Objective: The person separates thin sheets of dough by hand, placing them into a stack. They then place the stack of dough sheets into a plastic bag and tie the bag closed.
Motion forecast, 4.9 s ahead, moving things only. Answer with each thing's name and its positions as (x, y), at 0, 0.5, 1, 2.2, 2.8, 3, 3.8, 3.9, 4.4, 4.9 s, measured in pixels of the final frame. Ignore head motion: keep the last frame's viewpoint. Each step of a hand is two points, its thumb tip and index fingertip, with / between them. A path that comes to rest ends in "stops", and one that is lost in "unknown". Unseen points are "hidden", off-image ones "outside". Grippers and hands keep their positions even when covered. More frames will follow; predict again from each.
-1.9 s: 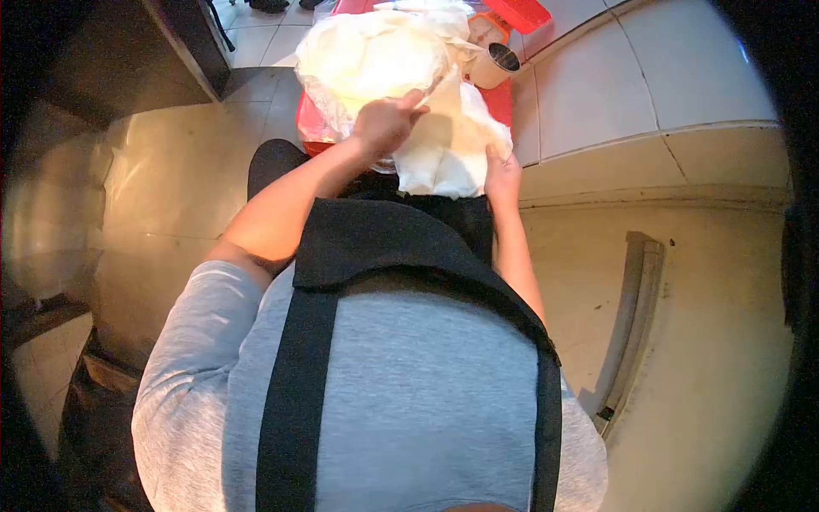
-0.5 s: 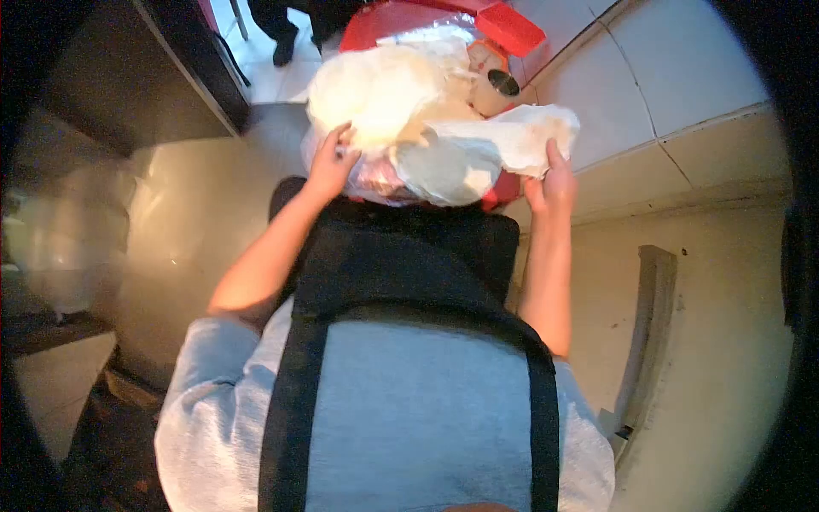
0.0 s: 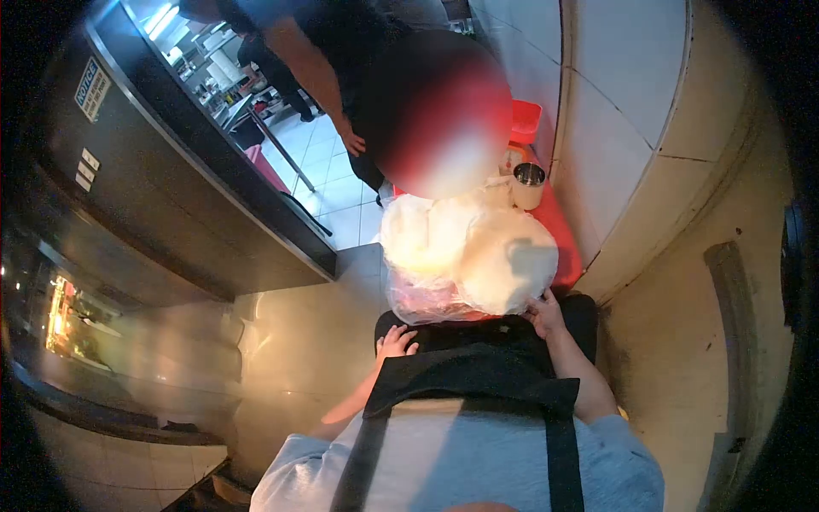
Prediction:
thin white dough sheet: hidden hidden (523, 266) (523, 269) (526, 269) (528, 273) (528, 305) (526, 311) (521, 313) (528, 318)
left hand: (416, 349)/(413, 332) (463, 303)/(457, 283) (516, 294)/(514, 290) (523, 313)/(529, 295) (535, 315)/(538, 301) (534, 314)/(537, 303) (524, 302)/(525, 292) (528, 301)/(530, 293) (516, 299)/(521, 291) (526, 297)/(535, 290)
right hand: (528, 297)/(533, 282) (528, 299)/(528, 291) (537, 303)/(530, 292) (536, 307)/(537, 290) (536, 310)/(550, 285) (539, 313)/(550, 285) (533, 307)/(534, 305) (529, 307)/(530, 306) (541, 300)/(544, 297) (539, 296)/(543, 289)

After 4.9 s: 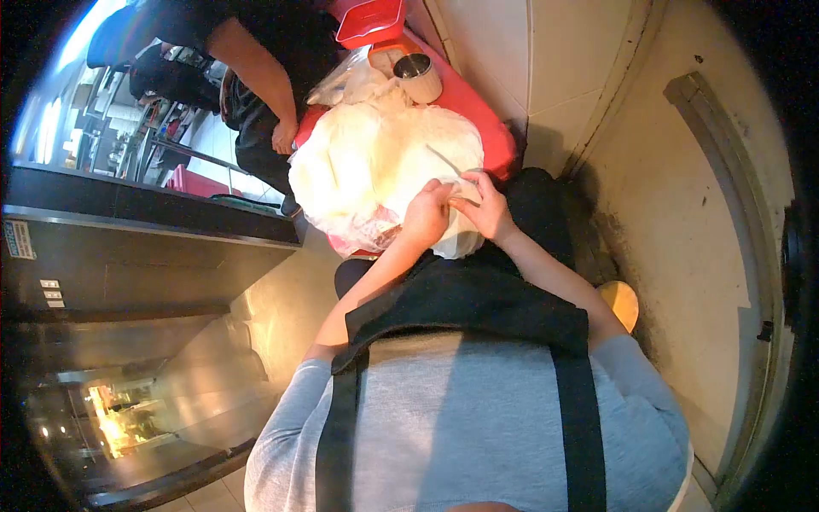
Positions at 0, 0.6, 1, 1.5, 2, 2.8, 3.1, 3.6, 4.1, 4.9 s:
left hand: (445, 201)/(454, 188) (435, 192)/(425, 186) (453, 209)/(447, 196) (452, 207)/(449, 194) (452, 208)/(454, 192) (453, 217)/(460, 201) (450, 211)/(456, 193) (449, 204)/(450, 193) (438, 199)/(446, 194) (441, 203)/(448, 196)
right hand: (463, 193)/(466, 183) (477, 183)/(479, 180) (462, 193)/(464, 184) (457, 194)/(457, 184) (459, 194)/(465, 184) (465, 191)/(461, 184) (468, 184)/(468, 180) (460, 196)/(458, 189) (461, 200)/(457, 185) (451, 206)/(456, 189)

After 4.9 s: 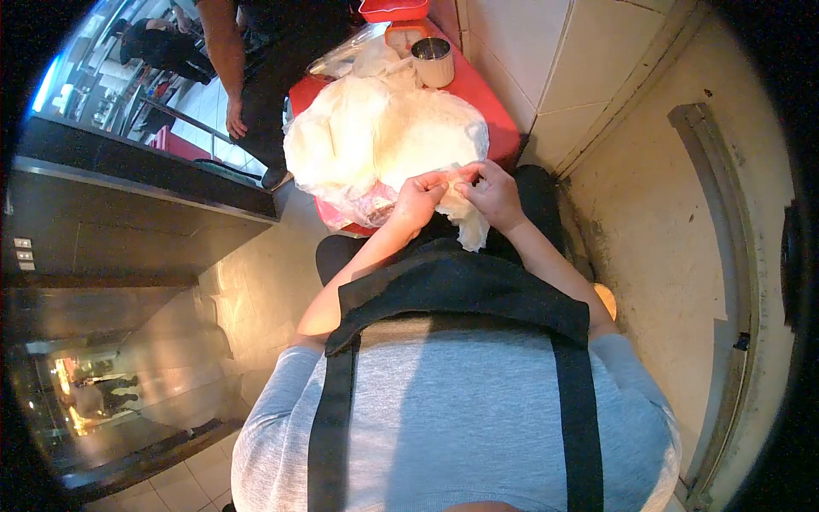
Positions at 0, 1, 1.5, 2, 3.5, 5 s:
thin white dough sheet: (465, 211) (462, 212) (463, 212) (464, 213) (461, 204) (439, 155)
left hand: (449, 182)/(456, 177) (452, 189)/(460, 186) (450, 189)/(459, 185) (452, 189)/(460, 185) (428, 167)/(433, 171) (411, 171)/(414, 160)
right hand: (460, 187)/(466, 171) (465, 179)/(468, 174) (464, 184)/(466, 178) (463, 177)/(463, 158) (474, 172)/(486, 160) (461, 130)/(452, 129)

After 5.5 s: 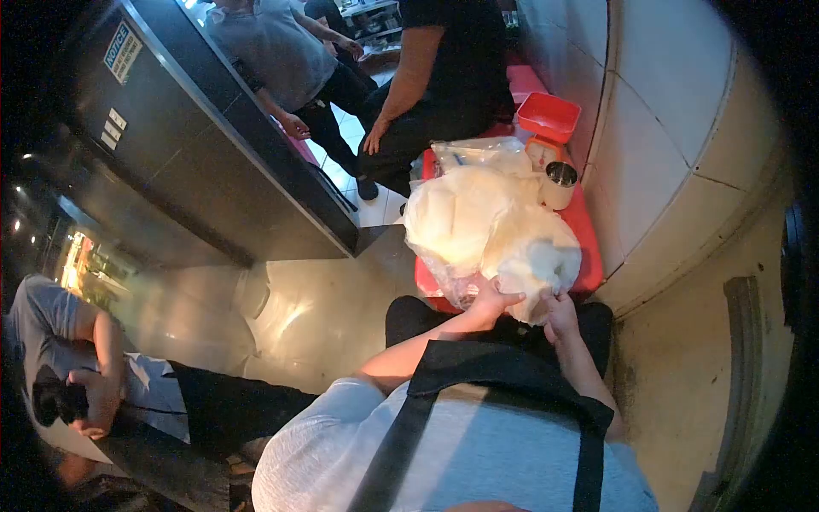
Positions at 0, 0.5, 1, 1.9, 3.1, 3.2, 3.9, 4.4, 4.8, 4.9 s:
thin white dough sheet: (532, 275) (527, 276) (499, 293) (495, 281) (493, 290) (492, 291) (482, 297) (487, 312) stops
left hand: (522, 287)/(523, 277) (495, 254)/(495, 250) (509, 251)/(510, 240) (472, 278)/(469, 265) (479, 274)/(472, 269) (478, 279)/(471, 274) (482, 274)/(476, 275) (485, 277)/(475, 280) (493, 295)/(482, 282) (493, 295)/(481, 284)
right hand: (542, 291)/(543, 279) (556, 277)/(552, 267) (506, 282)/(514, 252) (521, 280)/(525, 257) (506, 287)/(516, 282) (505, 286)/(519, 284) (494, 279)/(504, 278) (492, 294)/(502, 293) (496, 284)/(506, 294) (498, 283)/(507, 294)

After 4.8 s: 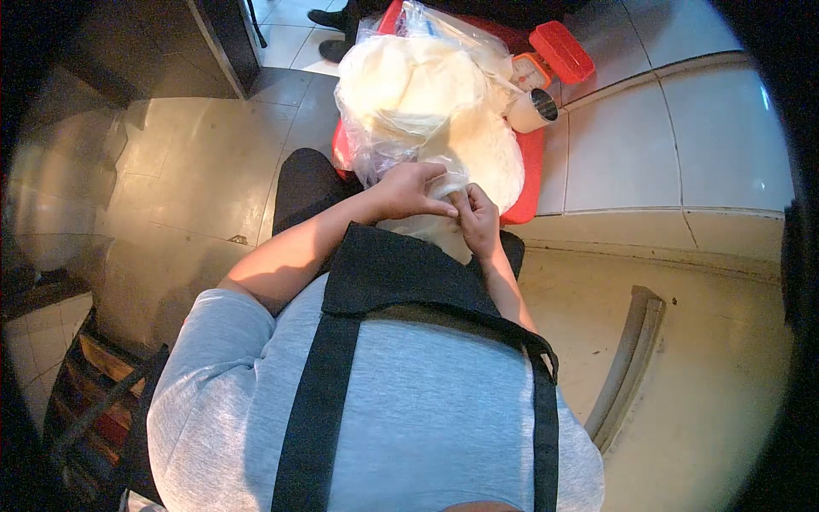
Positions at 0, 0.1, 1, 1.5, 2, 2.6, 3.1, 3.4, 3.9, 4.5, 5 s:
thin white dough sheet: (433, 223) (433, 223) (436, 207) (435, 205) (440, 190) (464, 195) (482, 221) (490, 247) (507, 199) (491, 177) (544, 213)
thin white dough sheet: hidden hidden hidden hidden (383, 176) (376, 162) (393, 163) (379, 172) (385, 158) (359, 150) (334, 148)
left hand: (450, 206)/(436, 183) (448, 205)/(433, 184) (436, 185)/(429, 166) (429, 162)/(423, 158) (382, 139)/(377, 147) (358, 122)/(357, 134) (374, 129)/(368, 139) (374, 133)/(372, 148) (396, 91)/(386, 96) (326, 132)/(324, 125) (334, 110)/(344, 114)
right hand: (453, 193)/(458, 206) (454, 191)/(457, 205) (469, 185)/(466, 199) (463, 191)/(464, 188) (504, 179)/(500, 186) (533, 202)/(527, 199) (544, 236)/(542, 233) (543, 249)/(537, 248) (576, 183)/(574, 182) (545, 188)/(539, 184) (590, 202)/(581, 198)

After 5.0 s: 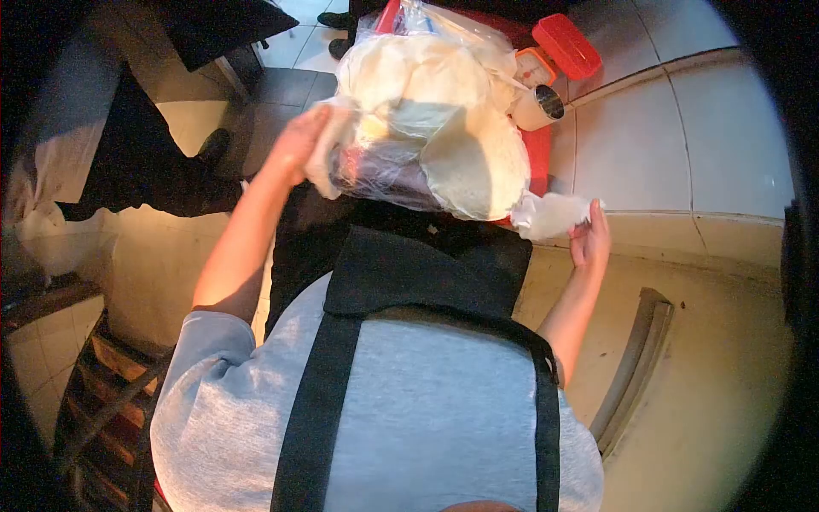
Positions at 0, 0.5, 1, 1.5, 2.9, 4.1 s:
thin white dough sheet: (548, 214) (395, 106) (372, 164) (369, 165) (429, 100) (429, 100)
thin white dough sheet: (330, 147) (359, 183) (358, 178) (350, 175) hidden hidden
left hand: (328, 108)/(340, 112) (331, 157)/(351, 157) (330, 151)/(351, 148) (276, 149)/(333, 147) (391, 97)/(383, 81) (403, 61)/(414, 45)
right hand: (595, 203)/(586, 198) (475, 105)/(485, 73) (454, 175)/(459, 161) (420, 135)/(424, 117) (507, 170)/(507, 166) (542, 183)/(550, 153)

